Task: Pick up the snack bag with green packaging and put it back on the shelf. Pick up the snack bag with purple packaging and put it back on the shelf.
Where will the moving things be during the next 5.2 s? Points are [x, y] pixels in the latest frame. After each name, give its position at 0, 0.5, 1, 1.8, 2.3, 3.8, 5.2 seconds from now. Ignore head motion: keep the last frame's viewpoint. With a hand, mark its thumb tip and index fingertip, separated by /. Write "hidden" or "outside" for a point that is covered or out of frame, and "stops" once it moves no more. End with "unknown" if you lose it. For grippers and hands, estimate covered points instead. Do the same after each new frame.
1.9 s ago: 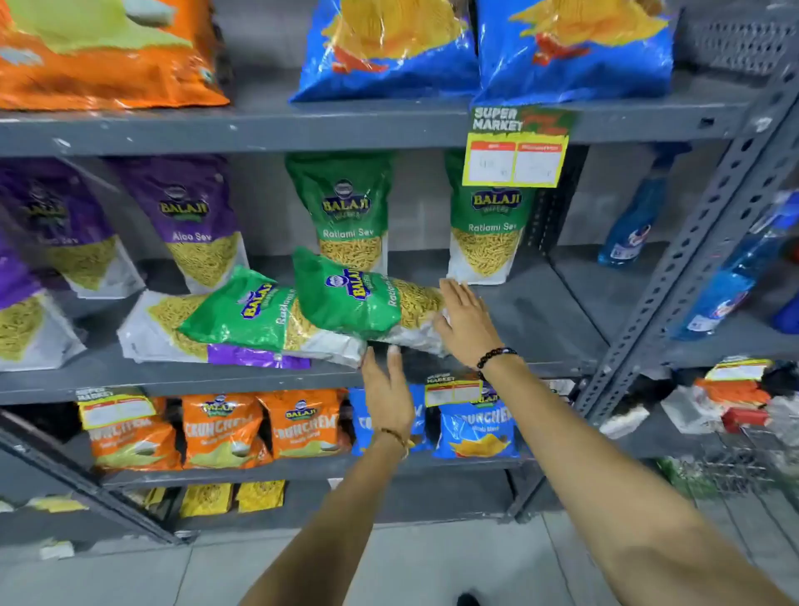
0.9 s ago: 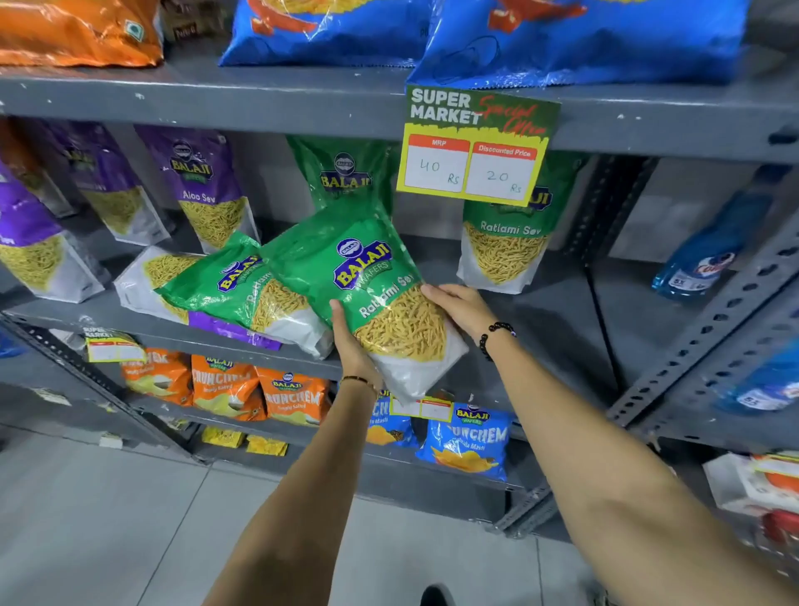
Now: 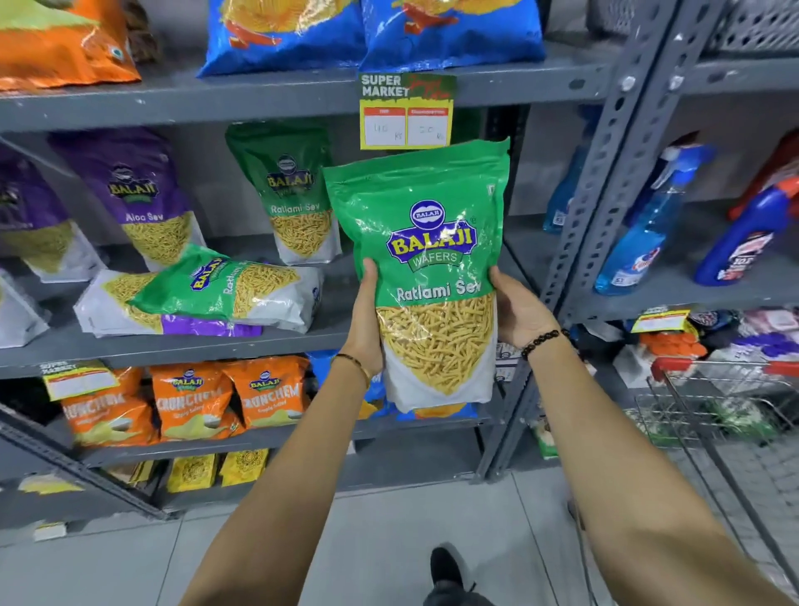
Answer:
green Balaji Ratlami Sev bag: [431, 275] [447, 244] [449, 233] [444, 244] stops
green Balaji Ratlami Sev bag: [231, 290] [231, 290] [231, 290] [231, 290] [236, 291] [236, 265] [263, 228]
purple Balaji Aloo Sev bag: [137, 310] [137, 310] [137, 310] [137, 310] [137, 310] [137, 310] [163, 300]
left hand: [375, 261]/[411, 266] [405, 234]/[416, 243] [414, 218]/[429, 218] [247, 297]/[264, 312] [206, 297]/[230, 323] [190, 252]/[210, 275] [139, 271]/[139, 275]
right hand: [483, 271]/[459, 268] [487, 238]/[484, 231] [485, 226]/[484, 225] [340, 275]/[345, 274] [265, 257]/[280, 258] [294, 279]/[283, 277] [244, 317]/[233, 314]

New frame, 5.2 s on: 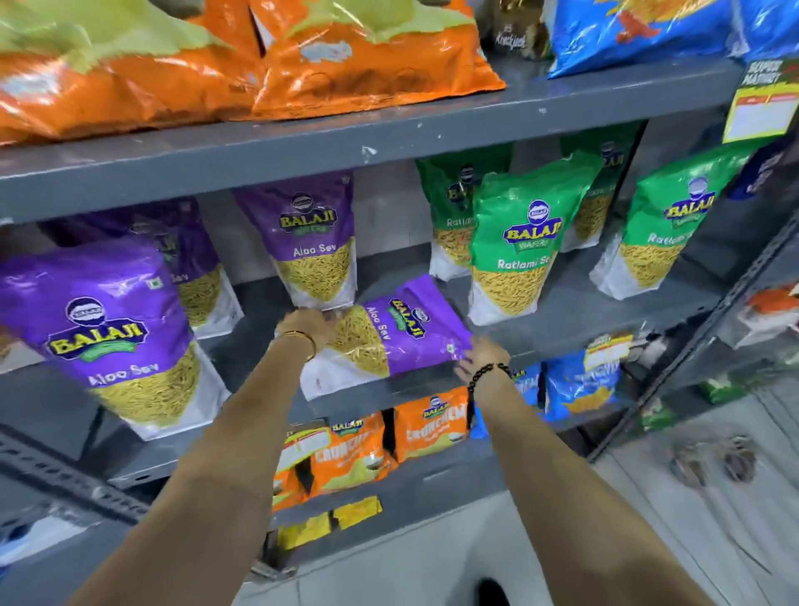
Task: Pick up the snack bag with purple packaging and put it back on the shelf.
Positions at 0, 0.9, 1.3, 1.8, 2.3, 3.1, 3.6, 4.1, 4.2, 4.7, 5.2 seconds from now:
purple Balaji Aloo Sev bag: [385, 337] [368, 330] [347, 335] [342, 296] [340, 293] [329, 302] stops
left hand: [337, 309]/[317, 315] [344, 369]/[344, 361] [329, 398]/[341, 363] [322, 348]/[321, 329] [333, 379]/[315, 363] [322, 380]/[303, 366] [319, 379]/[301, 365] [320, 377]/[303, 360] [320, 378]/[300, 363] [213, 407]/[107, 445] [210, 401]/[130, 422]
right hand: [475, 341]/[468, 340] [416, 324]/[415, 322] [420, 304]/[398, 286] [396, 279]/[404, 273] [392, 361]/[383, 326] [368, 373]/[373, 338] [364, 370]/[369, 339] [365, 369]/[369, 339] [364, 369]/[369, 340] [364, 377]/[368, 346] [364, 376]/[368, 345]

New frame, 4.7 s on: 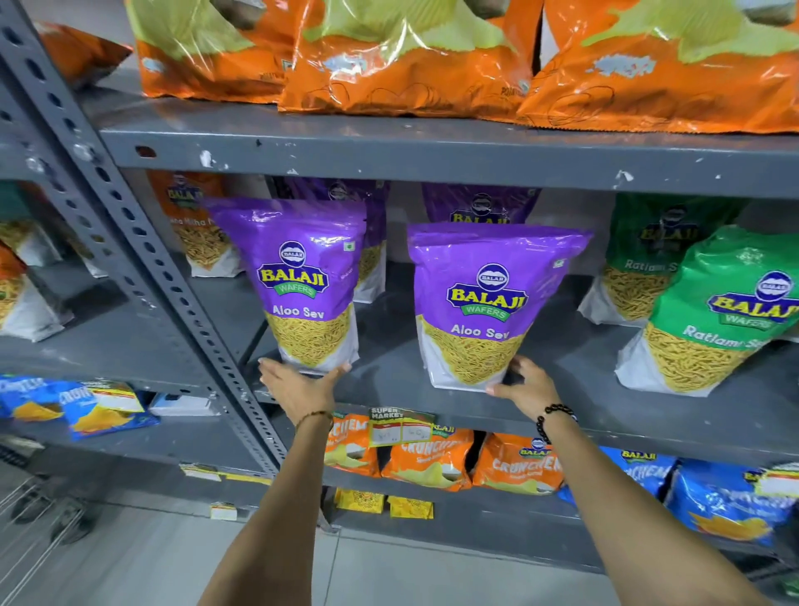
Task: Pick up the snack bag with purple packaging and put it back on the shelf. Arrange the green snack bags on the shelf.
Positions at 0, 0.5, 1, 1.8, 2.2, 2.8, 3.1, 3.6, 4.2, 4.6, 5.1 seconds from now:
purple Balaji Aloo Sev bag: [483, 307] [487, 308] [485, 307] [449, 311] stops
left hand: [347, 365]/[264, 363] [345, 359]/[282, 351] [345, 361]/[286, 355] [567, 425]/[523, 393] [668, 393]/[624, 360] [650, 399]/[612, 376] [658, 399]/[623, 380] [654, 400]/[620, 380] [723, 460]/[680, 426] outside/[787, 401] outside
right hand: [485, 393]/[497, 363] [486, 392]/[496, 362] [486, 390]/[498, 361] [691, 424]/[736, 420] [708, 398]/[741, 366] [708, 409]/[706, 385] [706, 405]/[700, 385] [704, 405]/[701, 388] outside outside outside

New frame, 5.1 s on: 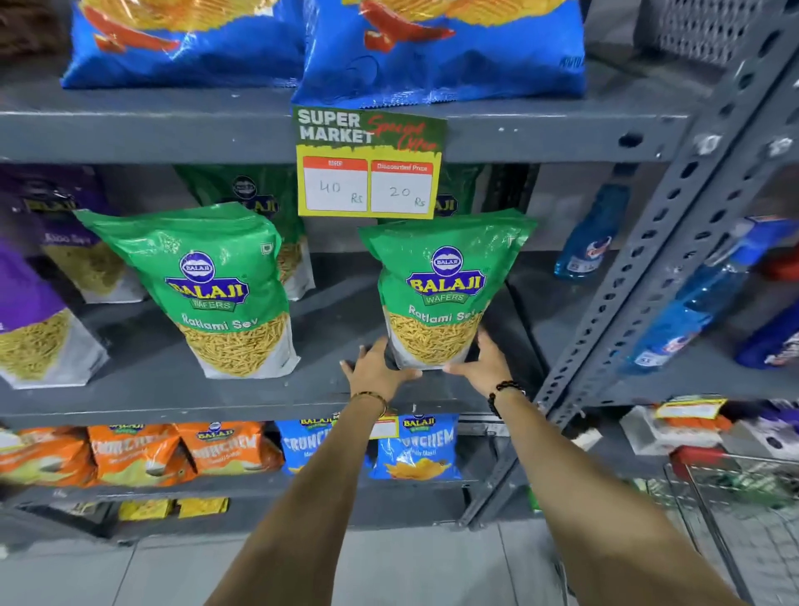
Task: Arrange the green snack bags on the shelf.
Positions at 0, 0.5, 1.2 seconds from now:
left hand: [420, 367]/[390, 344] [408, 361]/[387, 346] [406, 360]/[386, 344]

